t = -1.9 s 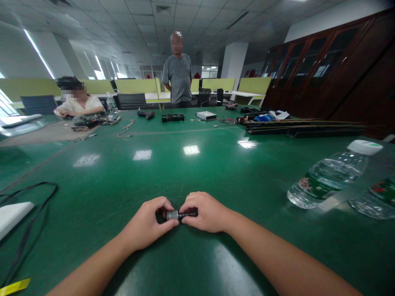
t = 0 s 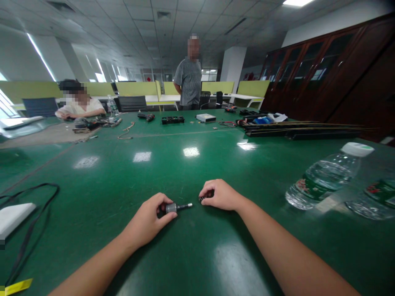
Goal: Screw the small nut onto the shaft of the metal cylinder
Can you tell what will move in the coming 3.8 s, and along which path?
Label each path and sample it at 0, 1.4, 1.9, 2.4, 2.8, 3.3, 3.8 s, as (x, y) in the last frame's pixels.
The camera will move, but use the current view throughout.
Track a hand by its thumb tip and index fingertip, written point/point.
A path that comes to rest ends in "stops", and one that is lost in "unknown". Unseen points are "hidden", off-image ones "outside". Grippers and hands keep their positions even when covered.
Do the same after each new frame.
small dark nut: (207, 196) (191, 207) (192, 206) (194, 206) (199, 201) (203, 198) (192, 205)
right hand: (203, 202)/(199, 199) (184, 214)/(180, 210) (186, 213)/(182, 210) (188, 214)/(184, 210) (194, 210)/(193, 207) (197, 206)/(196, 203) (185, 213)/(181, 209)

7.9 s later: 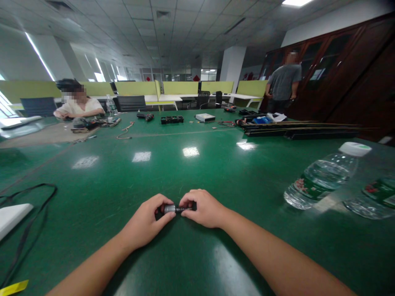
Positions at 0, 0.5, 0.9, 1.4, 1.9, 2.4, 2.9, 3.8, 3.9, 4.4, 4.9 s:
small dark nut: (190, 206) (190, 207) (188, 208) (189, 207) (191, 206) (194, 205) (204, 195) (189, 205) stops
right hand: (183, 214)/(180, 209) (181, 215)/(177, 209) (181, 215)/(177, 210) (182, 214)/(179, 210) (185, 214)/(182, 211) (188, 212)/(185, 210) (201, 202)/(198, 199) (179, 215)/(178, 209) stops

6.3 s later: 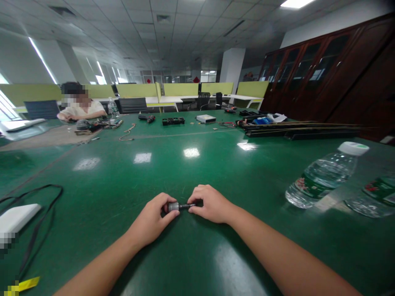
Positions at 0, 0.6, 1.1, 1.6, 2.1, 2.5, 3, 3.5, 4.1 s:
small dark nut: (197, 203) (205, 198) (193, 204) (193, 205) (192, 206) (190, 207) (191, 206) (194, 205) (197, 203)
right hand: (190, 211)/(188, 207) (200, 206)/(198, 203) (187, 212)/(182, 205) (185, 211)/(182, 208) (183, 212)/(180, 209) (184, 212)/(181, 209) (185, 212)/(182, 209) (187, 211)/(183, 208) (190, 213)/(188, 207)

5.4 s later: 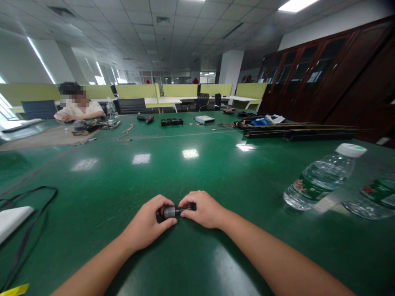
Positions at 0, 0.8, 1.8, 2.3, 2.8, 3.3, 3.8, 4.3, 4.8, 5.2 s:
small dark nut: (189, 207) (188, 210) (191, 208) (194, 206) (198, 203) (202, 200) (188, 207) stops
right hand: (181, 216)/(178, 210) (180, 215)/(176, 212) (185, 215)/(180, 212) (189, 213)/(185, 211) (193, 210)/(191, 207) (198, 208)/(195, 204) (179, 215)/(177, 211) stops

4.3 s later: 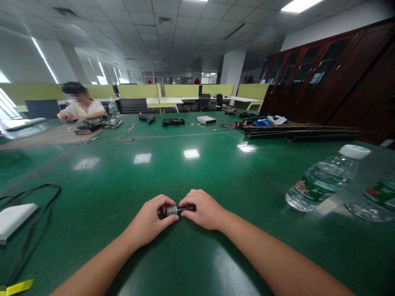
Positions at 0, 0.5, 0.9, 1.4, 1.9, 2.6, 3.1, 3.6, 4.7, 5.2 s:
small dark nut: (189, 207) (190, 208) (191, 208) (192, 207) (195, 206) (207, 195) (189, 207) stops
right hand: (182, 214)/(178, 209) (182, 214)/(178, 211) (183, 214)/(179, 210) (185, 214)/(182, 209) (188, 213)/(187, 209) (202, 202)/(201, 200) (182, 215)/(177, 207) (183, 215)/(179, 210) stops

